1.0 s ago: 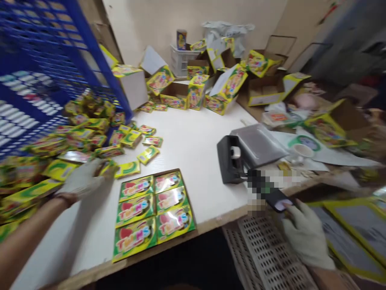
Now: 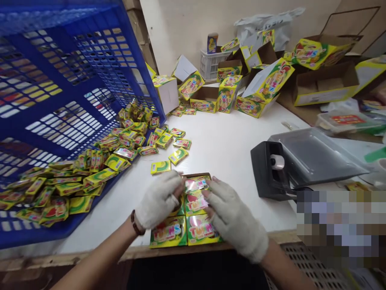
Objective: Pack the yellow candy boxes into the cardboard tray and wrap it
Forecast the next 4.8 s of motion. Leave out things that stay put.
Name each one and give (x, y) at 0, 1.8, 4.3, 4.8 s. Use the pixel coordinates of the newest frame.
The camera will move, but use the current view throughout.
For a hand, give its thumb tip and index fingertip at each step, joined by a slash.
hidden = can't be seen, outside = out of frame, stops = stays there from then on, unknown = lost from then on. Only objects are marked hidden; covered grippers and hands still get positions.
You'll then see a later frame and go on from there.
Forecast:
clear plastic sheet: hidden hidden (305, 142) (171, 181)
left hand: (178, 184)/(186, 183) (182, 202)/(179, 178) (187, 230)/(191, 199) (145, 166)/(148, 151)
right hand: (209, 207)/(199, 192) (191, 181)/(195, 180) (314, 148)/(307, 147) (192, 162)/(203, 166)

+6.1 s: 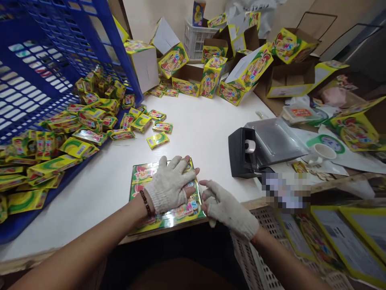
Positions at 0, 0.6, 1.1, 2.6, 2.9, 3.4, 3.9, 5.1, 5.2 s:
yellow candy box: (177, 168) (177, 168) (177, 168) (177, 168) (177, 168) (185, 140) stops
cardboard tray of candy boxes: (166, 196) (166, 196) (166, 196) (166, 196) (166, 196) (181, 157) stops
clear plastic sheet: (166, 194) (163, 194) (163, 193) (165, 192) (164, 192) (181, 156) stops
strip of clear tape: hidden hidden (258, 159) (197, 183) hidden hidden hidden hidden hidden
strip of clear tape: hidden hidden hidden hidden hidden (257, 161) (256, 187) (203, 175) (201, 173)
left hand: (194, 189)/(198, 171) (199, 201)/(198, 173) (198, 199)/(197, 171) (190, 198)/(204, 184) (154, 224)/(177, 218) (187, 182)/(195, 175) (180, 182)/(180, 188) (188, 182)/(191, 181) (185, 178)/(183, 175)
right hand: (200, 205)/(197, 185) (243, 185)/(241, 189) (264, 164)/(259, 169) (193, 185)/(197, 184) (248, 172)/(246, 175) (260, 166)/(256, 170) (256, 182)/(254, 187) (203, 173)/(203, 184) (200, 168)/(204, 178)

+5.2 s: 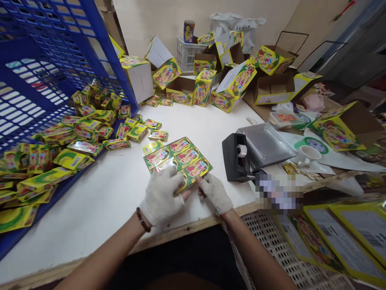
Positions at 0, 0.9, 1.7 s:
left hand: (181, 184)/(180, 181) (173, 195)/(180, 192) (175, 193)/(180, 192)
right hand: (196, 174)/(201, 184) (255, 167)/(248, 171) (254, 170)/(251, 174)

